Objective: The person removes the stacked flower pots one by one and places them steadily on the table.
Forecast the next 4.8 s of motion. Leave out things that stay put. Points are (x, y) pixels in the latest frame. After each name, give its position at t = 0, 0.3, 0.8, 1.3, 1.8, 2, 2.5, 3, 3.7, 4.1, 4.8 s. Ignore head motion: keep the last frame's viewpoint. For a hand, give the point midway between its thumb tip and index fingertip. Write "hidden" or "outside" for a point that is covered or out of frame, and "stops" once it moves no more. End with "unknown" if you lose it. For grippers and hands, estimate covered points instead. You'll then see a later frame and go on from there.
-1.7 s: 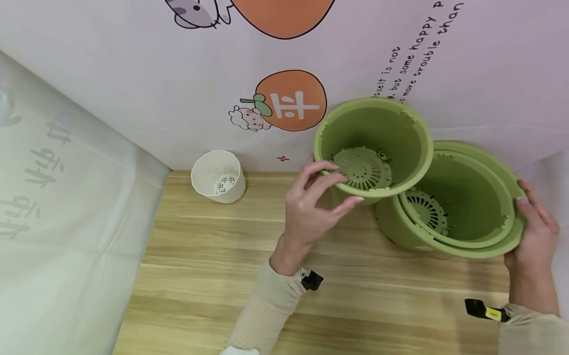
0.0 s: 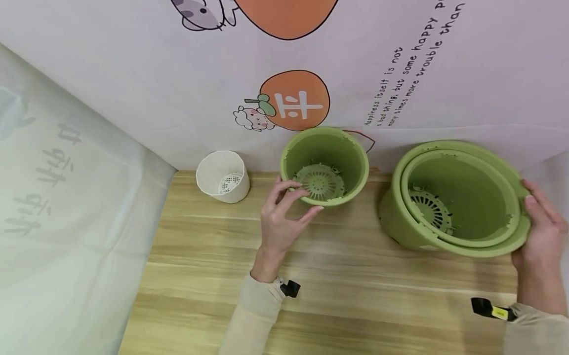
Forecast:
small green flower pot: (325, 169) (309, 172) (293, 178) (286, 180) (281, 181) stops
left hand: (320, 201) (309, 203) (294, 206) (287, 207) (281, 207) (280, 207) (278, 206) (275, 205) (275, 203) (286, 202) (357, 203)
right hand: (530, 190) (532, 189) (529, 193) (532, 196) (533, 199) (533, 200) (535, 202) (533, 200) (532, 198) stops

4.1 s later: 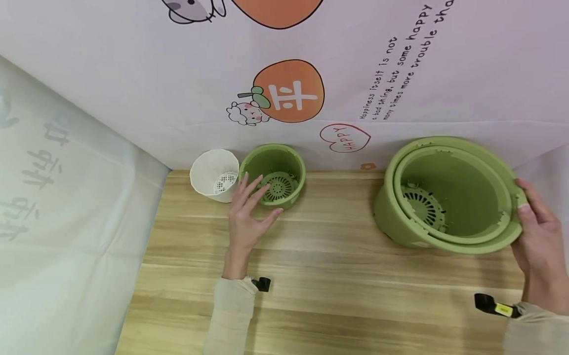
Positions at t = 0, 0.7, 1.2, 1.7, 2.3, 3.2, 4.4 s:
left hand: (281, 198) (352, 198) (384, 205) (395, 207) (409, 213) (426, 214) (425, 217)

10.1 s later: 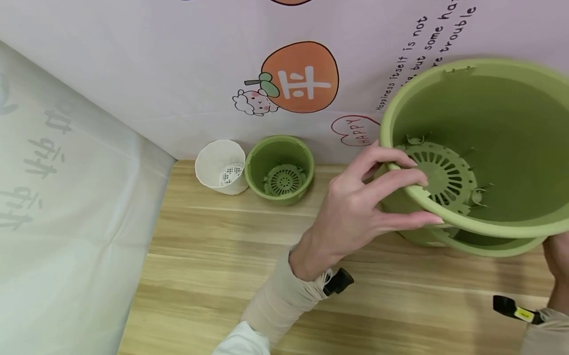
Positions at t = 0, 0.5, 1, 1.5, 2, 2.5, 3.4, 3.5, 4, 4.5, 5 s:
medium green flower pot: (480, 154) (448, 148) (418, 144) (397, 141) (380, 142) (374, 145) (368, 156) (367, 156) (362, 162) (360, 164) (358, 168)
left hand: (440, 202) (410, 200) (383, 196) (363, 191) (351, 191) (350, 191) (351, 195) (349, 196) (345, 199) stops

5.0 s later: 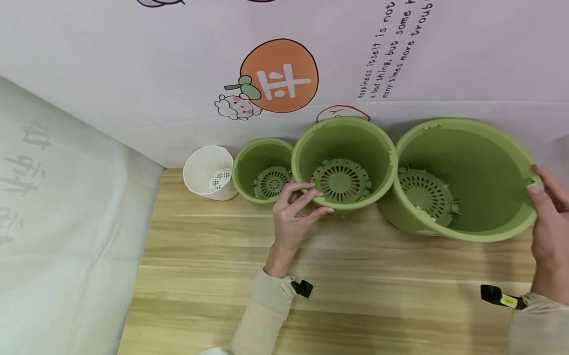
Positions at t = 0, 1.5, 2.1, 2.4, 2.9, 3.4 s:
left hand: (332, 202) (335, 205) (338, 203) (331, 200) (306, 203) (287, 201)
right hand: (540, 178) (550, 180) (549, 180) (550, 178) (558, 175) (527, 190)

